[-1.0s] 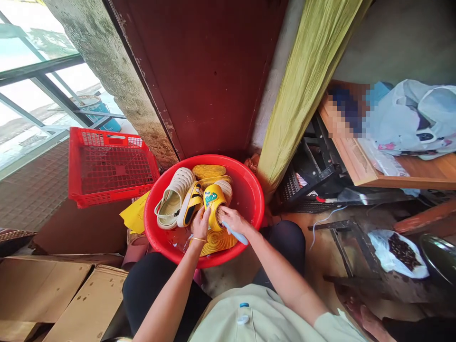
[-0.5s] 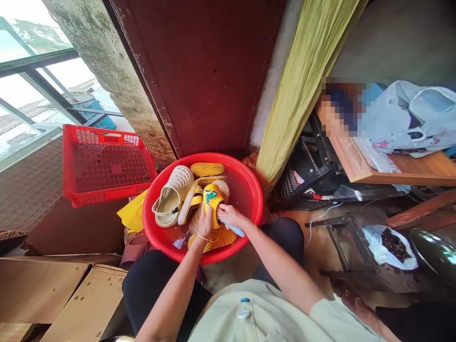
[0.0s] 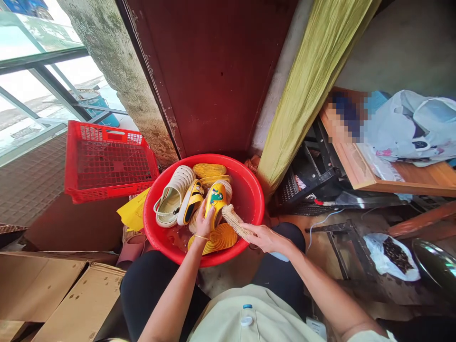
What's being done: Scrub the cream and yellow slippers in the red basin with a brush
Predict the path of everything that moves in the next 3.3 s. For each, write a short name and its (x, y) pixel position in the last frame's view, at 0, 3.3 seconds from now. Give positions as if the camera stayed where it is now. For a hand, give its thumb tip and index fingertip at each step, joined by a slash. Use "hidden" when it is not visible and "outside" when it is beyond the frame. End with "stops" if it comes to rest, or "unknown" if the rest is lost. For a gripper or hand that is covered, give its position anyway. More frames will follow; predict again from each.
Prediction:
scrub brush with pale blue handle: (241, 228) (243, 209)
right hand: (246, 237)/(239, 225) (241, 214)/(239, 203)

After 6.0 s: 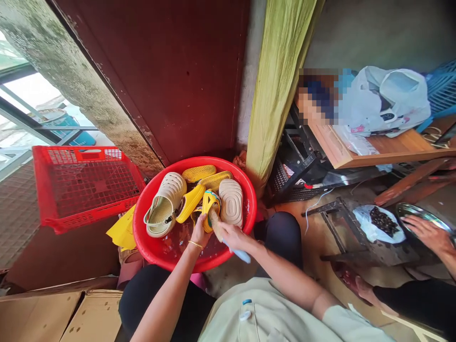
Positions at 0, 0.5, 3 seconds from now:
scrub brush with pale blue handle: (225, 236) (224, 236) (211, 218)
small yellow dinosaur slipper: (207, 212) (208, 210) (191, 207)
right hand: (221, 232)/(215, 228) (225, 240)/(221, 243) (217, 233)/(210, 223)

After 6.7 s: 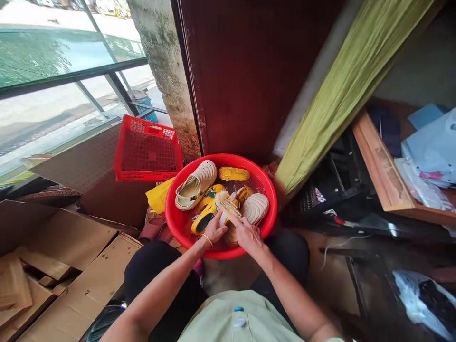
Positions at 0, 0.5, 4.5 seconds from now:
scrub brush with pale blue handle: (231, 211) (230, 211) (212, 211)
left hand: (225, 228)/(226, 207) (224, 227)/(225, 212) (216, 210)/(216, 213)
right hand: (239, 228)/(231, 213) (240, 226)/(232, 212) (229, 226)/(222, 213)

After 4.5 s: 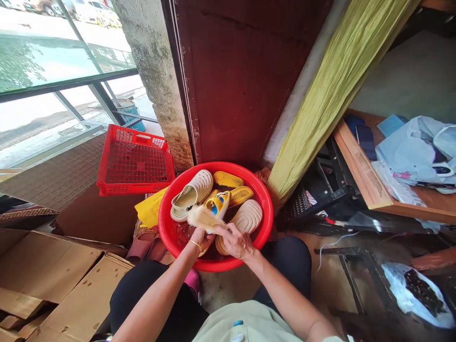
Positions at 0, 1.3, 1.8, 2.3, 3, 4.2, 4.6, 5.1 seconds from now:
scrub brush with pale blue handle: (210, 222) (245, 216) (244, 218) (216, 229) (240, 211) (257, 196) (242, 205) (231, 208)
yellow slipper with blue insole: (215, 209) (219, 221) (219, 214) (214, 202) (214, 204) (227, 223) stops
yellow slipper with striped strap: (239, 196) (239, 196) (239, 196) (239, 196) (239, 196) (246, 187) (237, 200) (223, 211)
left hand: (214, 220)/(214, 224) (209, 220)/(206, 212) (218, 226)/(209, 214) (200, 209)/(210, 211) (204, 210)/(208, 211) (239, 199)/(229, 183) (225, 216)/(217, 191) (213, 205)/(213, 207)
right hand: (229, 235)/(221, 223) (251, 229)/(243, 218) (247, 229)/(241, 219) (223, 243)/(217, 228) (243, 223)/(237, 211) (257, 203)/(255, 194) (245, 215)/(240, 204) (235, 223)/(229, 212)

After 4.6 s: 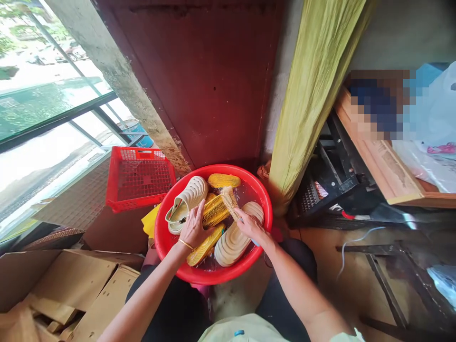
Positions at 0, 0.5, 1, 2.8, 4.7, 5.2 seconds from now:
scrub brush with pale blue handle: (235, 209) (224, 214) (214, 223) (225, 219) (227, 213) (208, 212)
yellow slipper with striped strap: (215, 210) (204, 222) (212, 217) (197, 236) hidden (196, 237)
left hand: (215, 225)/(203, 199) (200, 215)/(203, 215) (191, 219)/(196, 215) (209, 241)/(207, 227) unknown
right hand: (239, 220)/(234, 208) (229, 229)/(223, 217) (225, 241)/(218, 226) (227, 234)/(223, 219) (225, 220)/(223, 208) (215, 235)/(209, 220)

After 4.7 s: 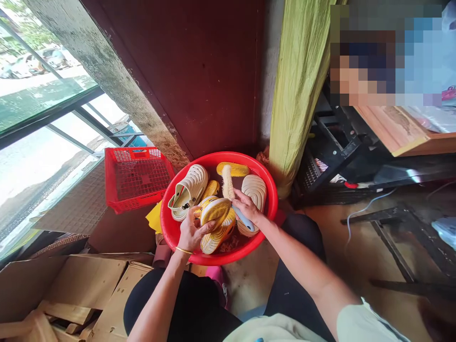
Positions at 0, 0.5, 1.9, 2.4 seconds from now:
scrub brush with pale blue handle: (232, 195) (213, 195) (228, 201) (209, 228)
yellow slipper with striped strap: hidden (205, 218) (196, 208) (197, 207)
right hand: (231, 200)/(228, 191) (223, 215)/(215, 202) (220, 221)/(225, 200) (216, 244)/(209, 219)

